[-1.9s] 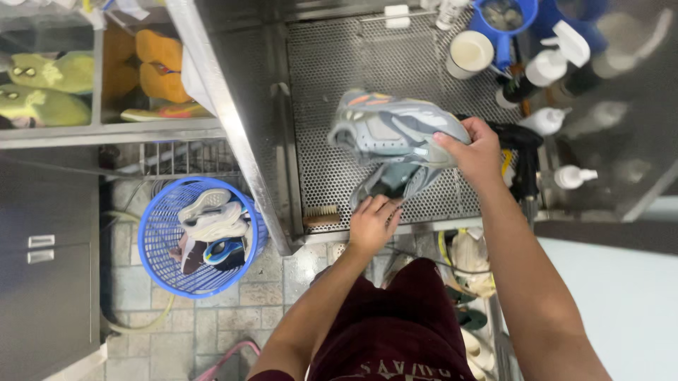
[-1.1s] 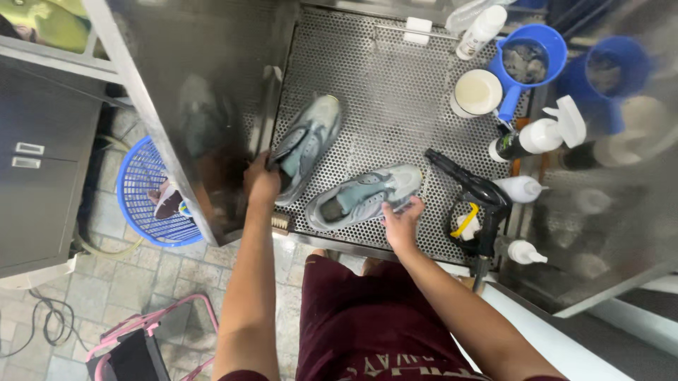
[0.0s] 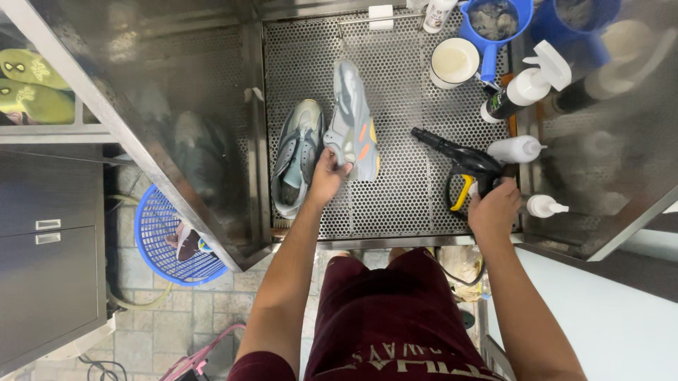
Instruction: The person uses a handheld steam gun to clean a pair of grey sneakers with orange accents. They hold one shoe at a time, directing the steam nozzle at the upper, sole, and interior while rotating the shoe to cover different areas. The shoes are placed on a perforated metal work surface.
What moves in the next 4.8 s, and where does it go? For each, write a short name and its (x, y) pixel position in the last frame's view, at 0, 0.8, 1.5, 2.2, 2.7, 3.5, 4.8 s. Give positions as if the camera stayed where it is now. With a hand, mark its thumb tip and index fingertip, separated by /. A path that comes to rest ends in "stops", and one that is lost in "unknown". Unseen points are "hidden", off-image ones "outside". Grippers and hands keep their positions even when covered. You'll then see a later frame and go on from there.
grey sneaker with orange accents: (353, 122) (341, 108) (342, 119) (340, 117) (339, 118) (347, 118) (368, 110)
black steam gun with yellow trigger: (472, 165) (468, 242) (469, 210) (458, 215) (458, 223) (470, 214) (429, 265)
left hand: (352, 166)/(344, 146) (324, 133)/(332, 132) (319, 135)/(329, 142) (319, 135)/(324, 143) (318, 136)/(322, 143) (333, 134)/(327, 144) (362, 138)/(372, 135)
right hand: (472, 196)/(494, 183) (468, 258)/(464, 270) (466, 230)/(464, 239) (448, 234)/(459, 247) (449, 241)/(456, 252) (454, 243)/(458, 242) (418, 291)/(425, 296)

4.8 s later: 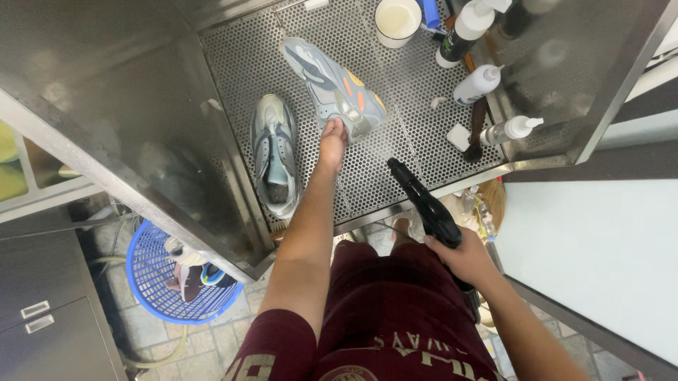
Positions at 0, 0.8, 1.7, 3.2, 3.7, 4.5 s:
black steam gun with yellow trigger: (431, 212) (429, 203) (427, 197) (437, 203) (428, 196) (420, 190)
right hand: (428, 240)/(436, 245) (425, 231)/(433, 232) (423, 226)/(429, 226) (428, 232)/(436, 237) (422, 227)/(430, 232) (415, 219)/(427, 223)

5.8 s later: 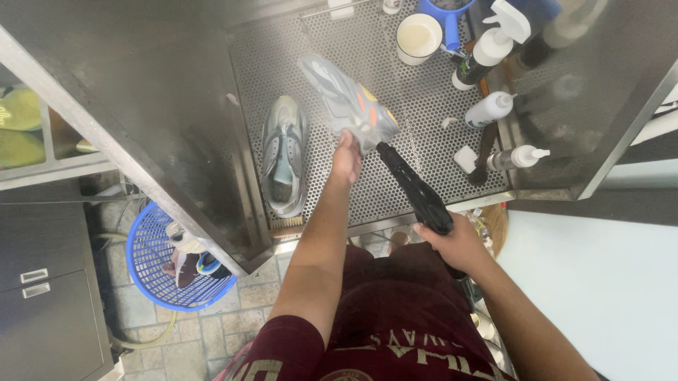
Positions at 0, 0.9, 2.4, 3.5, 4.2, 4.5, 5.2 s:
grey sneaker with orange accents: (350, 102) (341, 82) (345, 101) (347, 119) stops
black steam gun with yellow trigger: (423, 199) (461, 226) (456, 208) (460, 204) (465, 189) (462, 188) (457, 186)
left hand: (346, 131)/(352, 127) (345, 117)/(343, 107) (352, 140)/(344, 121) (354, 157)/(354, 123) (351, 154)/(350, 125) stops
right hand: (416, 228)/(426, 233) (453, 258)/(456, 259) (446, 238)/(447, 239) (454, 230)/(463, 240) (456, 214)/(464, 221) (455, 211)/(464, 218) (451, 211)/(464, 221)

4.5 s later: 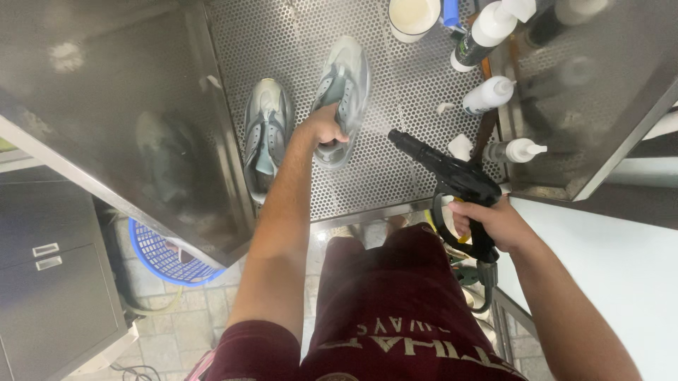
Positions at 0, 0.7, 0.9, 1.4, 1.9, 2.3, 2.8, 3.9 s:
black steam gun with yellow trigger: (462, 180) (456, 178) (460, 174) (458, 168) (459, 162) (466, 189) (473, 179) (451, 160)
left hand: (346, 141)/(345, 106) (346, 141)/(344, 106) (346, 142)/(340, 108) (345, 141)/(339, 105) (346, 139)/(343, 108) (345, 115)/(329, 107) (332, 115)/(337, 111) (334, 114)/(340, 102)
right hand: (454, 204)/(463, 212) (449, 206)/(463, 216) (451, 203)/(461, 212) (449, 196)/(458, 206) (446, 189)/(449, 192) (460, 221)/(458, 215) (470, 212)/(471, 214) (440, 188)/(446, 196)

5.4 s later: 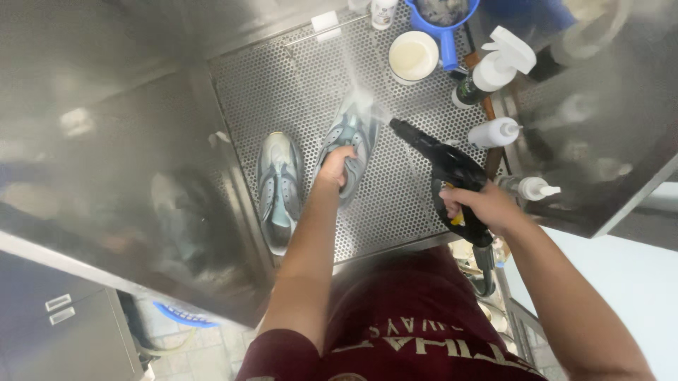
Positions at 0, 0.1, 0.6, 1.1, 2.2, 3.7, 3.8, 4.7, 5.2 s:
grey sneaker with orange accents: (350, 143) (356, 142) (335, 152) (335, 145) (344, 127) (349, 116) stops
black steam gun with yellow trigger: (453, 167) (458, 168) (445, 179) (466, 184) (474, 200) (473, 215) (471, 213) (456, 208) (449, 209)
left hand: (355, 153)/(361, 143) (359, 156)/(363, 150) (355, 164)/(346, 143) (362, 159)/(356, 133) (344, 143)/(348, 130) (353, 125)/(348, 106) stops
right hand: (445, 194)/(450, 196) (448, 198)/(448, 194) (444, 210)/(443, 207) (462, 217)/(466, 220) (467, 234)/(476, 235) (473, 249)/(482, 240) (472, 247)/(483, 242) (458, 241)/(463, 235) (452, 243)/(456, 228)

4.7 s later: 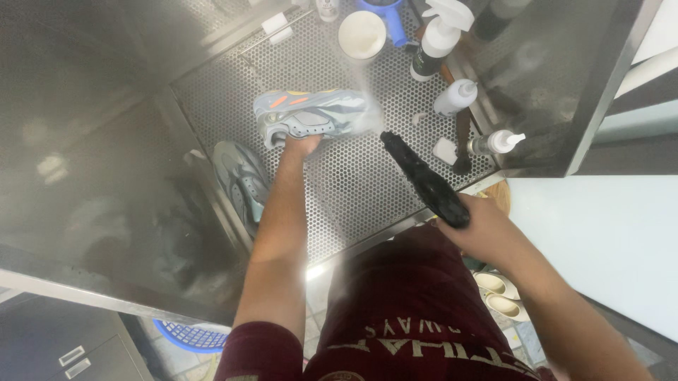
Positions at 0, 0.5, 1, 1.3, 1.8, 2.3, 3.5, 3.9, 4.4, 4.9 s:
grey sneaker with orange accents: (315, 115) (316, 115) (321, 138) (322, 144) (327, 138) (326, 135) (329, 132) (336, 143) (354, 148) (316, 132)
black steam gun with yellow trigger: (433, 189) (427, 192) (472, 206) (461, 216) (495, 202) (474, 215) (416, 206) (461, 198) (475, 220) (471, 229)
left hand: (325, 121)/(319, 104) (324, 120)/(320, 104) (308, 161)/(303, 150) (312, 165)/(308, 159) (313, 164)/(309, 158) (313, 157)/(303, 145) (315, 160)/(302, 150) (340, 169)/(333, 166) (344, 166)/(326, 151) (318, 149)/(298, 144)
right hand: (441, 223)/(446, 215) (435, 226)/(437, 209) (476, 251)/(480, 239) (475, 258)/(467, 226) (502, 236)/(510, 233) (482, 254)/(491, 242) (433, 242)/(438, 228) (461, 236)/(465, 230) (472, 251)/(477, 247) (469, 264)/(476, 259)

